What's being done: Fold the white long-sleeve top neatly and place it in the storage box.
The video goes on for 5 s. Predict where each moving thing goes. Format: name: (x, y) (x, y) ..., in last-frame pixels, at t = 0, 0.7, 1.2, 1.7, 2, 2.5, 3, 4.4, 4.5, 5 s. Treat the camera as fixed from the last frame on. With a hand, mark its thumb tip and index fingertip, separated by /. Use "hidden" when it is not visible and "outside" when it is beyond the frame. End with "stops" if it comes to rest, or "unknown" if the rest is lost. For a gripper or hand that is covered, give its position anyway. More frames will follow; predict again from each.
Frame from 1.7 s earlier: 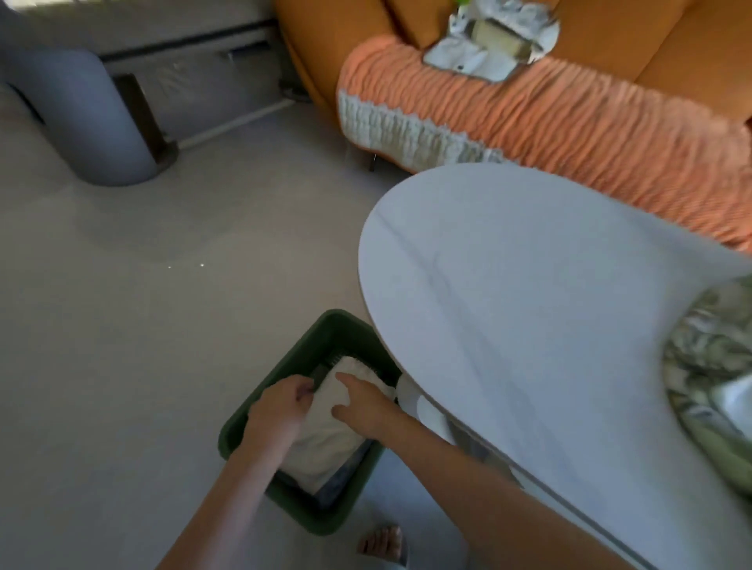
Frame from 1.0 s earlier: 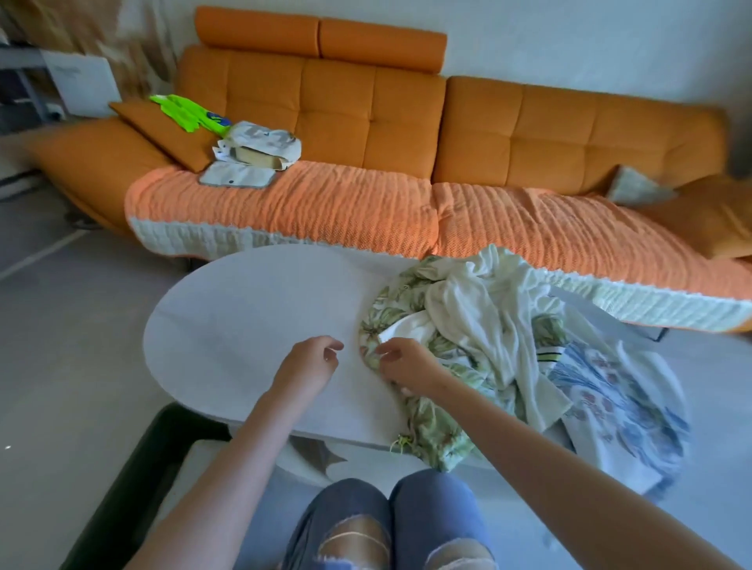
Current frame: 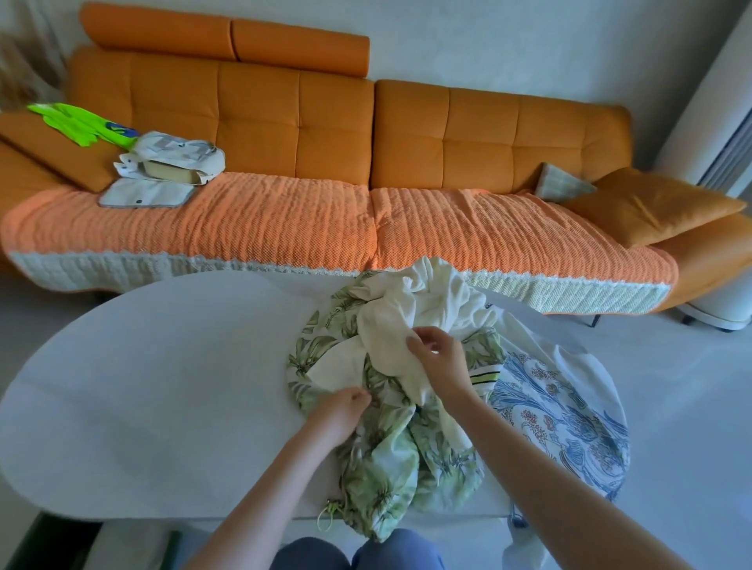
white long-sleeve hooded top: (411, 323) (381, 371) (362, 384) (354, 387) (351, 394) (349, 392) (364, 346) (354, 393) (351, 402) (353, 413)
left hand: (367, 390)/(372, 399) (371, 338)/(378, 350) (349, 324)/(363, 342) (272, 329)/(283, 340) (302, 371)/(301, 364) (286, 302)/(301, 298) (279, 276)/(312, 286) (250, 315)/(263, 332) (249, 324)/(264, 346) (302, 348)/(326, 396)
right hand: (410, 337)/(408, 332) (445, 310)/(422, 330) (398, 299)/(380, 310) (418, 302)/(406, 304) (378, 334)/(404, 301) (361, 276)/(351, 283) (407, 176)/(359, 197) (390, 372)/(397, 341) (386, 370)/(387, 338) (324, 335)/(341, 352)

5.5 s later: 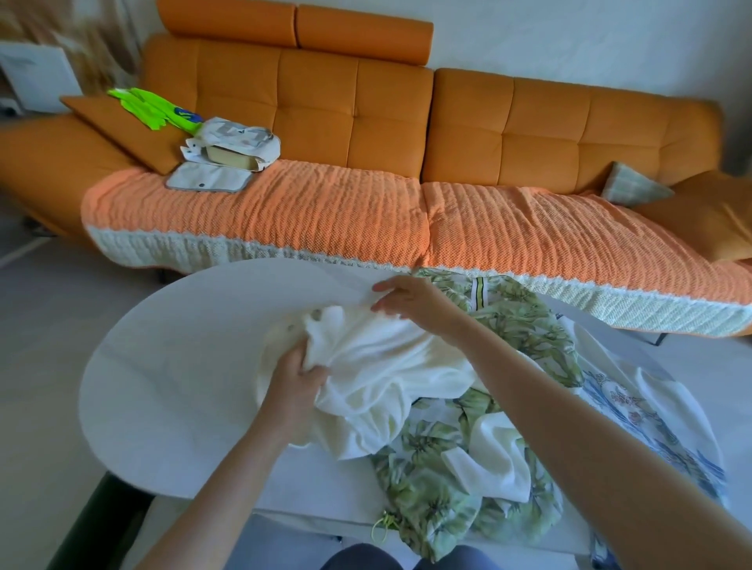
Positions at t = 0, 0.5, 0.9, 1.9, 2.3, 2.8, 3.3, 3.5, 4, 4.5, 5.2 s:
white long-sleeve hooded top: (370, 376) (348, 363) (347, 308) (357, 355) (348, 375) (348, 392) (333, 408) (331, 409) (340, 411) (340, 405) (351, 404)
left hand: (330, 371)/(335, 339) (273, 341)/(281, 312) (264, 280)/(236, 253) (267, 318)/(264, 309) (295, 406)/(301, 404) (222, 351)/(223, 351) (141, 332)/(169, 308) (237, 341)/(253, 326) (327, 399)/(315, 356) (314, 386)/(299, 349) (299, 393)/(286, 356)
right hand: (386, 306)/(375, 292) (363, 339)/(344, 352) (395, 234)/(393, 237) (414, 285)/(410, 301) (408, 330)/(400, 354) (412, 348)/(414, 370) (412, 371)/(407, 373) (427, 358)/(440, 337) (427, 357)/(430, 344) (468, 312)/(471, 308) (510, 300)/(499, 288)

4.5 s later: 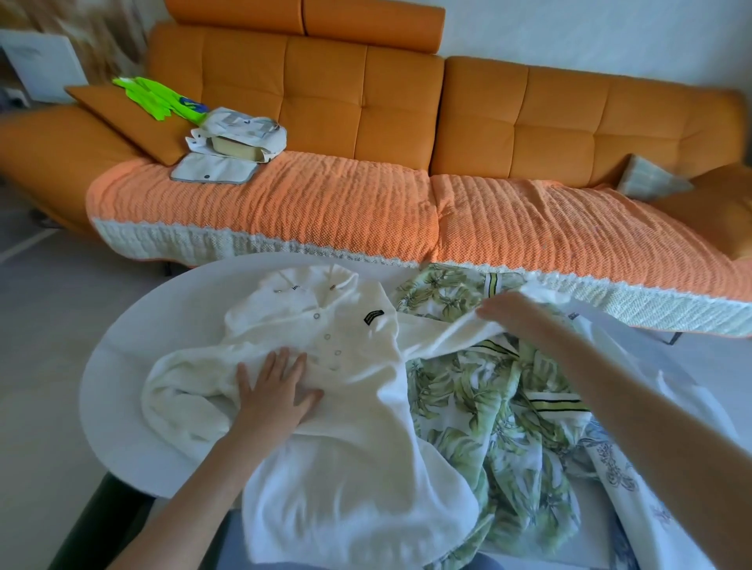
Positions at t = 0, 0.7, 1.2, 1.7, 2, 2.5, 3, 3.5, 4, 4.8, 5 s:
white long-sleeve hooded top: (347, 405) (358, 404) (354, 415) (351, 414) (347, 410) (344, 353) (337, 364) (338, 376) (334, 369) stops
left hand: (320, 385)/(305, 347) (304, 393)/(291, 354) (241, 358)/(232, 349) (264, 325)/(247, 331) (255, 304)/(246, 299) (249, 233)/(249, 225) (296, 319)/(291, 294) (213, 338)/(178, 327) (193, 316)/(204, 324) (176, 307)/(161, 297) (144, 332)/(113, 335)
right hand: (481, 311)/(483, 306) (525, 299)/(514, 286) (423, 313)/(413, 308) (385, 290)/(400, 293) (371, 302)/(382, 304) (395, 225)/(398, 221) (336, 318)/(345, 291) (291, 349)/(296, 318) (207, 399)/(225, 376) (172, 425)/(175, 405) (172, 451)/(174, 438)

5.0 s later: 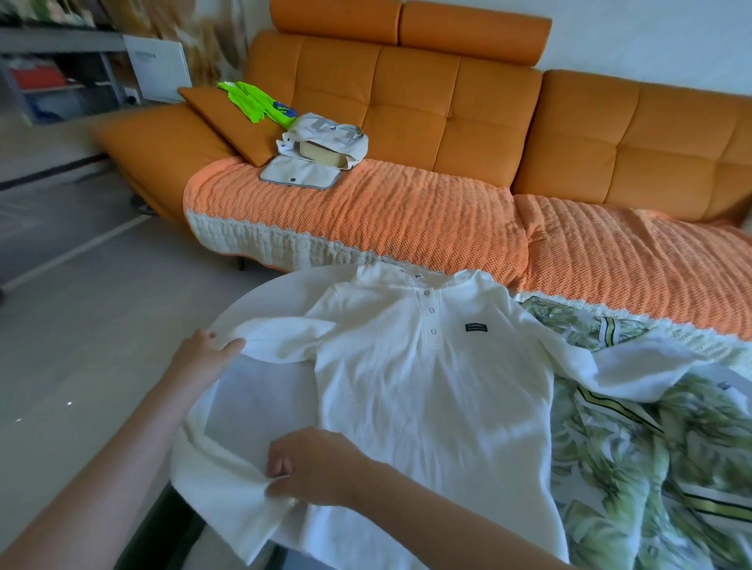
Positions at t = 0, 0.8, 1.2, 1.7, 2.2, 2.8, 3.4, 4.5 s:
white long-sleeve hooded top: (432, 411) (433, 409) (430, 410) (436, 408) (436, 405) (436, 407) (437, 399) (435, 394)
left hand: (244, 340)/(213, 337) (300, 355)/(311, 326) (294, 362)/(297, 359) (292, 366)/(297, 359) (290, 354)/(276, 341) (229, 346)/(239, 325) (187, 314)/(194, 327) (206, 313)/(205, 295)
right hand: (273, 484)/(273, 467) (367, 368)/(349, 358) (349, 333)/(331, 331) (298, 323)/(291, 320) (301, 311)/(292, 297) (301, 331)/(297, 308) (299, 332)/(296, 308) (297, 311)/(295, 293)

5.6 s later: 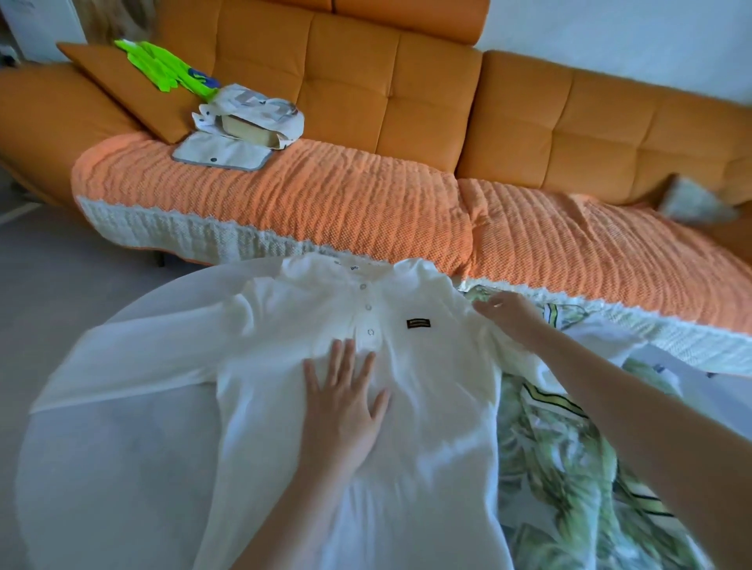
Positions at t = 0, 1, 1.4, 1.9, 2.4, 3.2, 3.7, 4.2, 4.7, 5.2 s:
white long-sleeve hooded top: (358, 417) (357, 423) (359, 443) (369, 462) (380, 484) (369, 462) (367, 459) (368, 456) (371, 436) (372, 427)
left hand: (384, 396)/(366, 376) (354, 367)/(366, 348) (229, 480)/(203, 446) (218, 507)/(229, 506) (173, 566)/outside (219, 393)/(207, 418) (234, 390)/(219, 360) (299, 362)/(289, 338) (368, 364)/(353, 325) (366, 363)/(353, 327)
right hand: (473, 305)/(483, 318) (497, 326)/(493, 334) (479, 382)/(476, 388) (517, 446)/(503, 429) (592, 529)/(603, 539) (480, 382)/(500, 401) (501, 372)/(514, 350) (419, 379)/(429, 357) (376, 279)/(379, 265) (368, 290)/(358, 281)

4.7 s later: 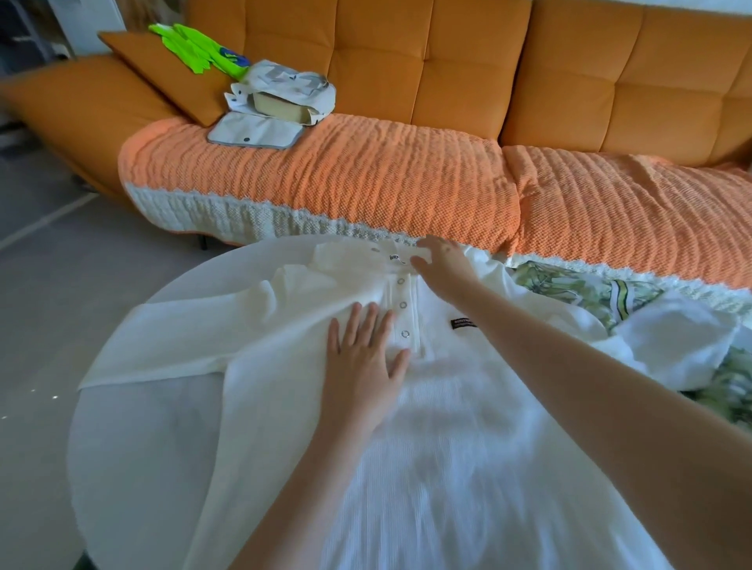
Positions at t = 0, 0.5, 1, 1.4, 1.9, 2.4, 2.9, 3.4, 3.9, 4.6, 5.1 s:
white long-sleeve hooded top: (411, 423) (412, 413) (418, 418) (416, 417) (418, 421) (412, 412) (409, 428) (405, 437) (403, 451) (411, 431) (410, 431)
left hand: (408, 347)/(391, 305) (406, 345)/(391, 307) (400, 348)/(388, 327) (399, 347)/(384, 347) (397, 348)/(386, 321) (369, 318)/(355, 305) (302, 301)/(314, 288) (368, 354)/(322, 324) (313, 340)/(290, 395) (323, 273)/(284, 289) (313, 268)/(299, 264)
right hand: (415, 255)/(419, 240) (407, 268)/(396, 258) (397, 338)/(402, 339) (357, 264)/(388, 271) (381, 255)/(382, 261) (410, 266)/(411, 268) (440, 429)/(442, 427) (459, 352)/(483, 339) (483, 317)/(498, 344) (449, 259)/(473, 280) (460, 289)/(478, 273)

